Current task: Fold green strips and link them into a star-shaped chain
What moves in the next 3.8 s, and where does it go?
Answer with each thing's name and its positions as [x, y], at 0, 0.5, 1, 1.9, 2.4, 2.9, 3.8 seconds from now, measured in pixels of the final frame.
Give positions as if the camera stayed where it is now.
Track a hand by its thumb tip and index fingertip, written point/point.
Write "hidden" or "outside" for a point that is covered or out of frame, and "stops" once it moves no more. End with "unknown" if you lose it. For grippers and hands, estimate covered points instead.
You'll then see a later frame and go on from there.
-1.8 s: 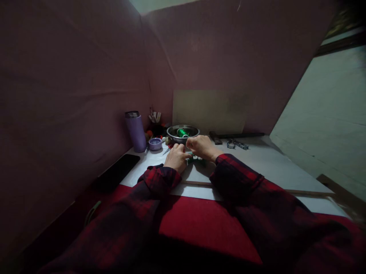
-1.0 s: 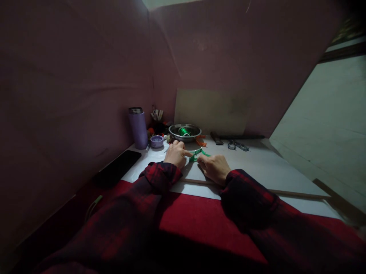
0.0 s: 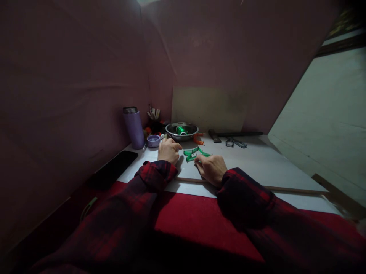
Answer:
right hand: [197, 162]/[197, 162] [197, 162]/[197, 163] [197, 161]/[197, 162] [196, 162]/[197, 163] [196, 162]/[196, 163] [197, 163]/[197, 163] [187, 156]/[185, 159]

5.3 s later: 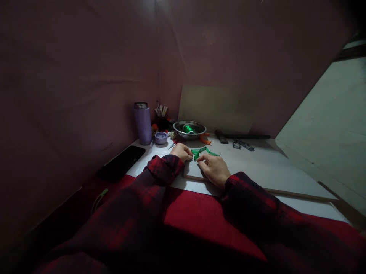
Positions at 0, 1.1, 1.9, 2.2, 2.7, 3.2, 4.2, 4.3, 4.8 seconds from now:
left hand: [191, 158]/[192, 157] [196, 159]/[193, 158] [194, 161]/[194, 159] [194, 159]/[194, 158] [195, 159]/[195, 156] [196, 156]/[198, 156] [199, 155]/[203, 156] stops
right hand: [201, 161]/[197, 162] [201, 153]/[200, 155] [201, 161]/[201, 161] [201, 162]/[200, 163] [203, 161]/[201, 161] [210, 157]/[208, 157] [209, 152]/[207, 153] [208, 151]/[206, 153] [206, 152]/[204, 153]

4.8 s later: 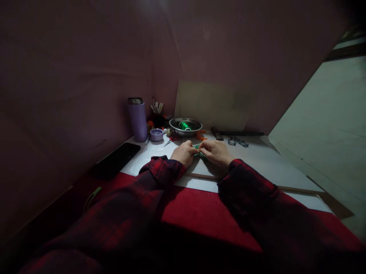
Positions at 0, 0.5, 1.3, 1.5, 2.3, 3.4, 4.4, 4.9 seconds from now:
left hand: [196, 152]/[199, 154] [194, 153]/[200, 152] [193, 153]/[200, 152] [192, 152]/[199, 151] [193, 153]/[200, 152] [190, 154]/[189, 153] [192, 156]/[188, 152] [193, 152]/[197, 151]
right hand: [202, 149]/[200, 150] [208, 152]/[201, 152] [208, 153]/[201, 152] [207, 153]/[202, 152] [208, 153]/[201, 152] [213, 158]/[209, 158] stops

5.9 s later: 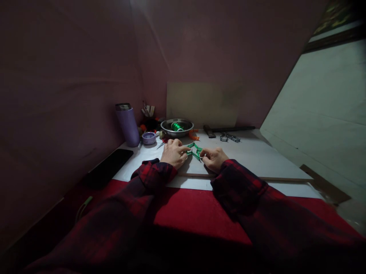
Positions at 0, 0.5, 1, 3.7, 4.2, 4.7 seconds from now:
purple tumbler: [128, 126] [128, 126] [128, 126] hidden hidden [166, 121]
left hand: [186, 153]/[191, 151] [146, 123]/[127, 115] [138, 123]/[128, 120] unknown

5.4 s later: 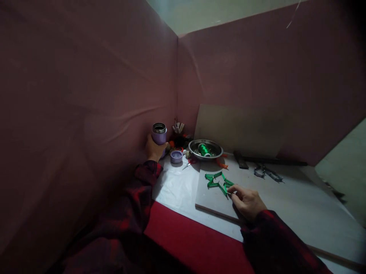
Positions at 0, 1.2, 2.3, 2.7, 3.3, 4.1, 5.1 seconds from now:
left hand: [167, 143]/[155, 135] [168, 145]/[155, 139] [215, 180]/[220, 180] [217, 185]/[224, 182] [217, 186]/[226, 186] [216, 187]/[227, 188] [213, 184]/[221, 184]

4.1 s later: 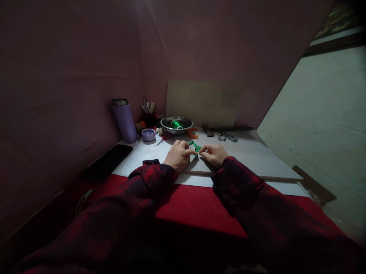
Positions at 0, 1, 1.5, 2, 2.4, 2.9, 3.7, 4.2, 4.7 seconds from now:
left hand: [188, 155]/[197, 154] [185, 152]/[192, 152] [190, 154]/[196, 156] [186, 152]/[192, 153] [185, 151]/[190, 150] [185, 150]/[188, 149] [186, 154]/[191, 153] stops

